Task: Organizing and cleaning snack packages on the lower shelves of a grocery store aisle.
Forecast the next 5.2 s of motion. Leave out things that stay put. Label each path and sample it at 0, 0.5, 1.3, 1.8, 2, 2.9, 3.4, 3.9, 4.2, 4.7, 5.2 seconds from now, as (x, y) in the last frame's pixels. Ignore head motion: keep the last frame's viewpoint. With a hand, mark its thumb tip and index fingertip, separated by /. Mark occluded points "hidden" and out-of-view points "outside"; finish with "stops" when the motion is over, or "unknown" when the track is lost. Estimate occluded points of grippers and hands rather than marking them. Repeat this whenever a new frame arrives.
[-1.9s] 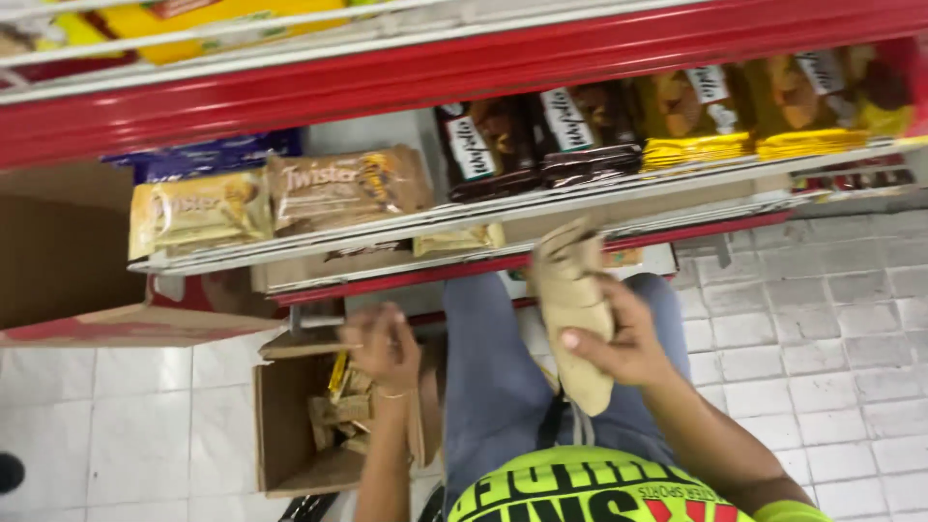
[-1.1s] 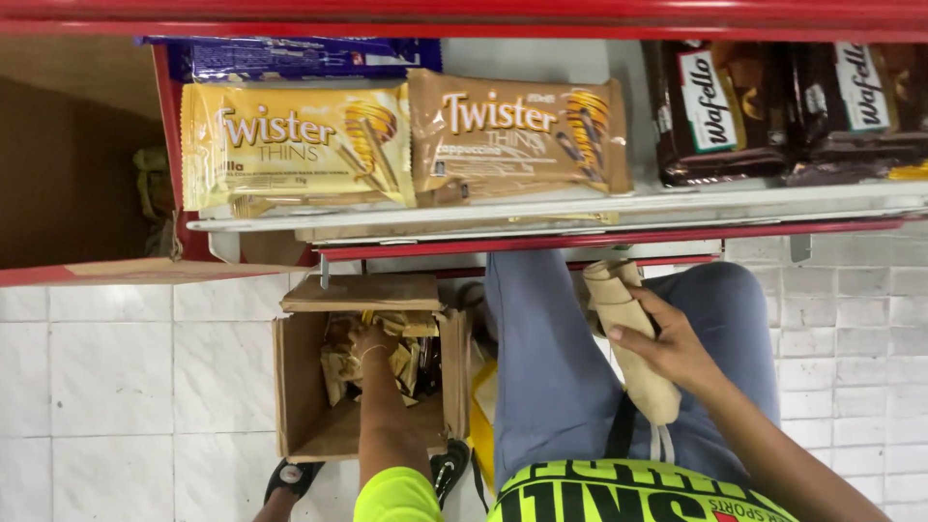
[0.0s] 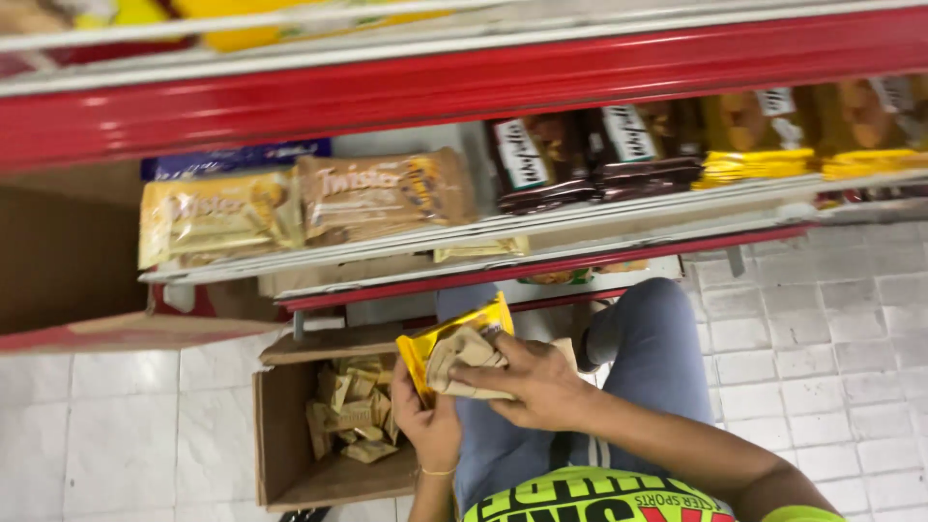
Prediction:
beige cleaning cloth: (471, 362) (638, 401) (595, 334) (665, 332) (673, 346) (618, 335) (607, 276) (605, 281) (608, 275) (689, 340) (783, 355)
yellow Wafello wafer pack: (452, 342) (603, 335) (558, 294) (604, 356) (593, 346) (551, 268) (552, 233) (551, 244) (552, 240) (626, 351) (678, 200)
left hand: (437, 378)/(401, 356) (555, 329)/(536, 287) (523, 267)/(568, 261) (594, 355)/(593, 314) (571, 336)/(585, 310) (502, 277)/(486, 261) (533, 235)/(514, 223) (538, 242)/(519, 241) (533, 236)/(520, 236) (593, 356)/(587, 321) (665, 250)/(657, 210)
right hand: (495, 393)/(470, 359) (632, 372)/(622, 315) (580, 355)/(584, 320) (646, 353)/(647, 316) (656, 343)/(656, 318) (613, 306)/(597, 287) (600, 239)/(596, 222) (579, 249)/(580, 235) (593, 237)/(590, 227) (672, 323)/(665, 290) (812, 356)/(789, 278)

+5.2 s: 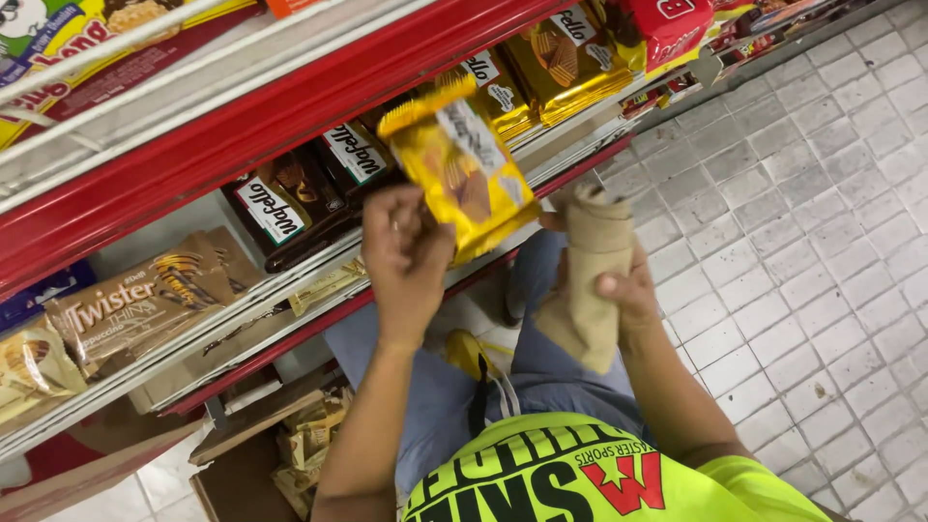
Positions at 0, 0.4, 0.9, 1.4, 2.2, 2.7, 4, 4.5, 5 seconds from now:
beige cleaning cloth: (593, 280) (539, 234) (575, 196) (575, 165) (574, 195) (624, 224) (449, 353) (405, 388) (419, 383)
yellow Wafello wafer pack: (458, 168) (470, 117) (478, 102) (468, 92) (494, 86) (471, 82) stops
left hand: (449, 228)/(419, 196) (456, 135)/(424, 97) (478, 150)/(465, 101) (465, 147)/(465, 107) (480, 141)/(487, 77) (584, 117)/(579, 70) (331, 453)/(328, 452) (338, 458)/(336, 463) (362, 394)/(368, 404)
right hand: (606, 274)/(581, 202) (542, 231)/(537, 176) (570, 187)/(586, 149) (567, 155)/(590, 114) (566, 176)/(586, 135) (620, 211)/(631, 177) (426, 354)/(411, 330) (381, 391)/(369, 368) (392, 380)/(387, 348)

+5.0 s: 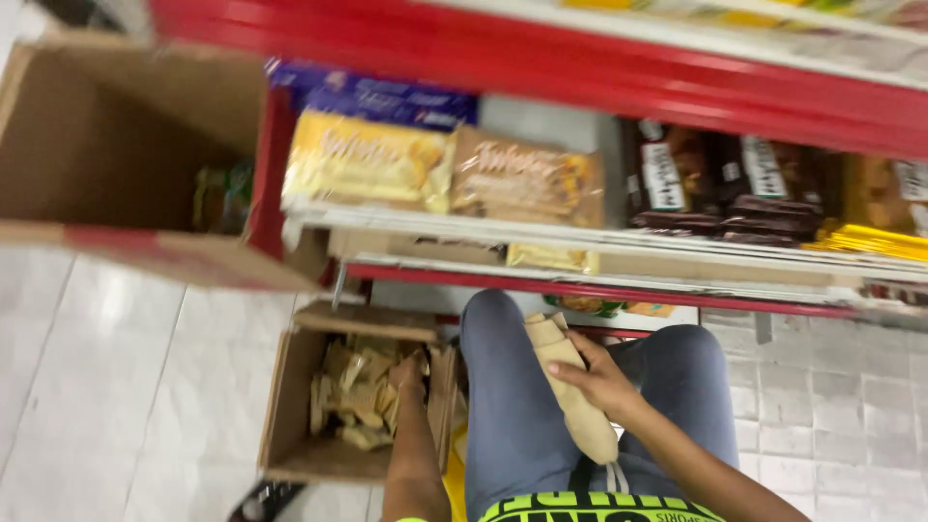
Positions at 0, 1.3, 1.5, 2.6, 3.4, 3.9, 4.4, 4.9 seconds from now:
beige cleaning cloth: (571, 386) (824, 447) (795, 455) (915, 430) (751, 437) (674, 390) (730, 402) (735, 405)
small cream Twister pack: hidden outside outside outside (798, 396) (634, 258) (635, 256) (632, 236)
left hand: (422, 345)/(414, 357) (812, 389)/(809, 378) (830, 388)/(825, 380) (796, 369)/(798, 377) (680, 345)/(649, 303) (567, 224)/(548, 201) (570, 235)/(555, 214) (589, 226)/(580, 194)
right hand: (552, 366)/(551, 334) (837, 428)/(849, 405) (812, 442)/(821, 407) (885, 416)/outside (757, 417)/(765, 392) (676, 366)/(676, 347) (742, 380)/(741, 362) (746, 384)/(747, 368)

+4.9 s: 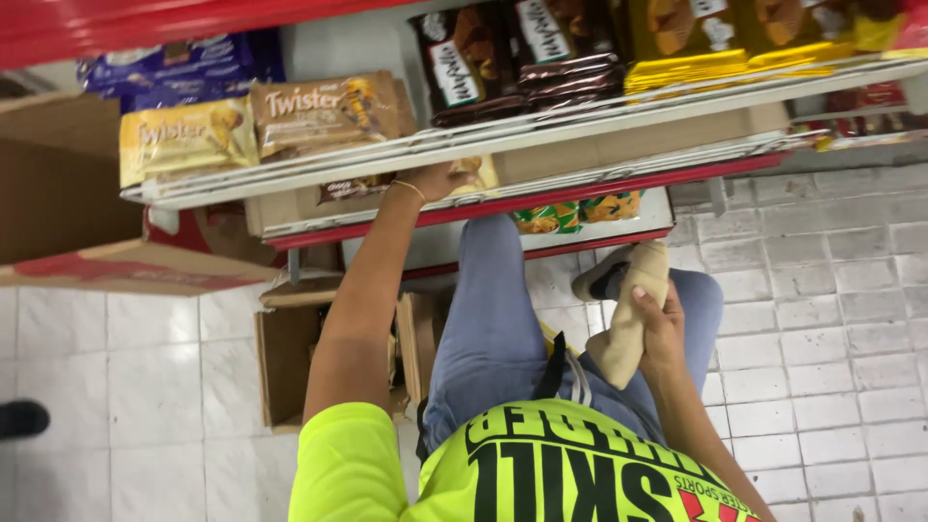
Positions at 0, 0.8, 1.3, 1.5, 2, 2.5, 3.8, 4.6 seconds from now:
beige cleaning cloth: (632, 313) (545, 307) (622, 312) (632, 312) (590, 309) (476, 293) (528, 318) (565, 360)
small cream Twister pack: (464, 175) (479, 195) stops
small cream Twister pack: hidden hidden hidden hidden (351, 344) hidden (498, 344) (442, 286)
left hand: (472, 178)/(460, 149) (372, 376)/(371, 378) (413, 355)/(401, 346) (400, 363)/(388, 352) (359, 356)/(334, 346) unknown
right hand: (637, 290)/(640, 274) (540, 280)/(535, 268) (619, 283)/(620, 276) (633, 283)/(636, 274) (579, 284)/(585, 271) (470, 337)/(465, 300) (515, 337)/(512, 298) (557, 341)/(523, 328)

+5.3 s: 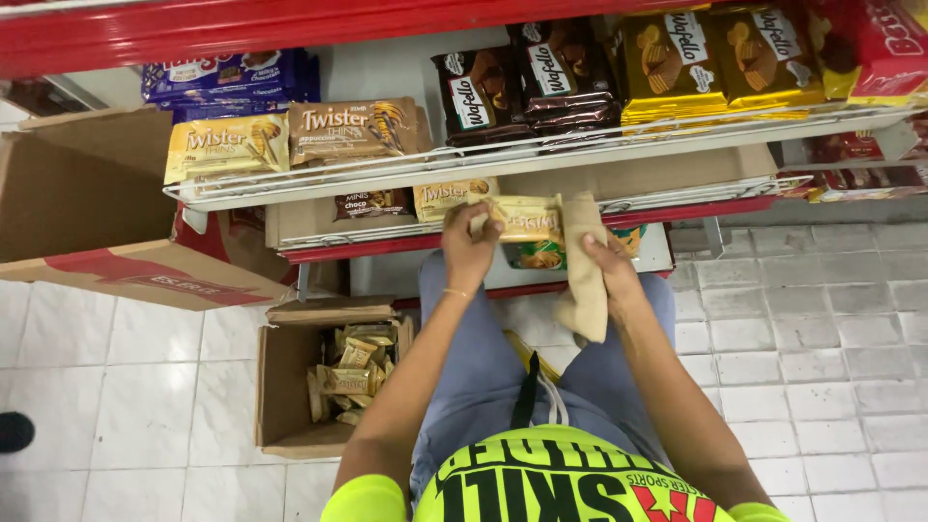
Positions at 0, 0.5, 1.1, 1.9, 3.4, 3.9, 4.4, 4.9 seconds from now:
beige cleaning cloth: (584, 268) (595, 221) (600, 237) (545, 330) (573, 339) (527, 331) (518, 356) (559, 338)
small cream Twister pack: (522, 219) (549, 185) (536, 196) (556, 210) stops
small cream Twister pack: hidden hidden hidden hidden hidden (348, 354) (435, 304) (520, 295)
left hand: (496, 223)/(485, 209) (532, 187)/(530, 173) (542, 217)/(540, 210) (406, 390)/(401, 394) (391, 392)/(379, 386) (341, 353)/(334, 354) (412, 289)/(411, 284) (489, 260)/(514, 255)
right hand: (583, 239)/(576, 229) (578, 187)/(584, 172) (585, 206)/(594, 191) (522, 314)/(521, 296) (542, 324)/(549, 305) (500, 327)/(505, 299) (504, 387)/(488, 354) (548, 308)/(537, 289)

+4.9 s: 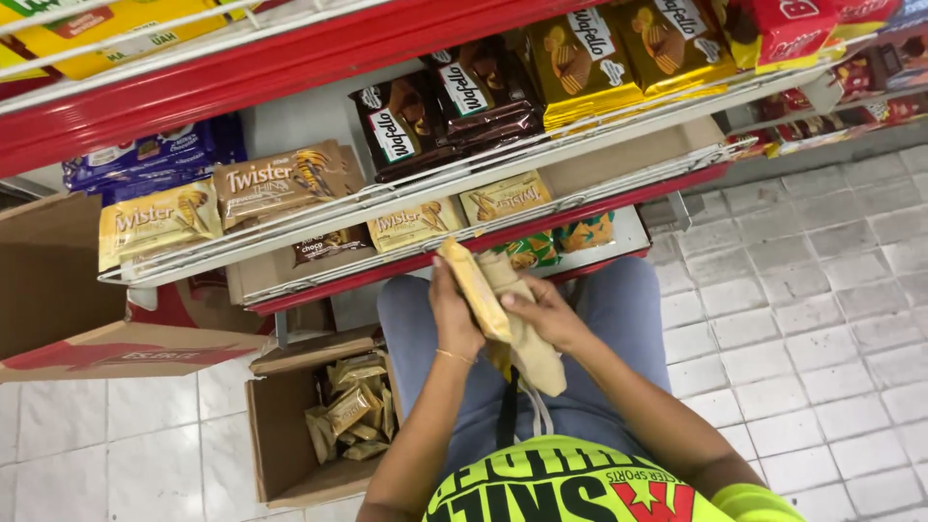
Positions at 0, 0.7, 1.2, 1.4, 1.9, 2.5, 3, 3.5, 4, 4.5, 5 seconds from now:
beige cleaning cloth: (523, 326) (570, 276) (568, 242) (566, 239) (558, 229) (554, 229) (558, 231) (582, 227) (576, 232) (497, 287) (424, 280)
small cream Twister pack: (476, 290) (499, 208) (502, 195) (505, 191) (499, 194) (496, 196) (506, 200) (510, 195) (491, 204) (482, 191) (482, 191)
left hand: (442, 260)/(468, 252) (463, 223)/(450, 226) (486, 199)/(472, 195) (491, 202)/(475, 199) (493, 207)/(473, 196) (463, 207)/(444, 203) (495, 189)/(486, 176) (509, 182)/(506, 143) (511, 171)/(506, 154) (456, 273)/(453, 266) (230, 239)/(222, 235)
right hand: (507, 299)/(496, 281) (579, 245)/(551, 239) (563, 209)/(559, 201) (558, 208)/(559, 196) (538, 198)/(539, 190) (532, 200)/(535, 187) (544, 196)/(555, 179) (576, 195)/(577, 180) (575, 198)/(572, 184) (475, 271)/(466, 250) (399, 268)/(382, 240)

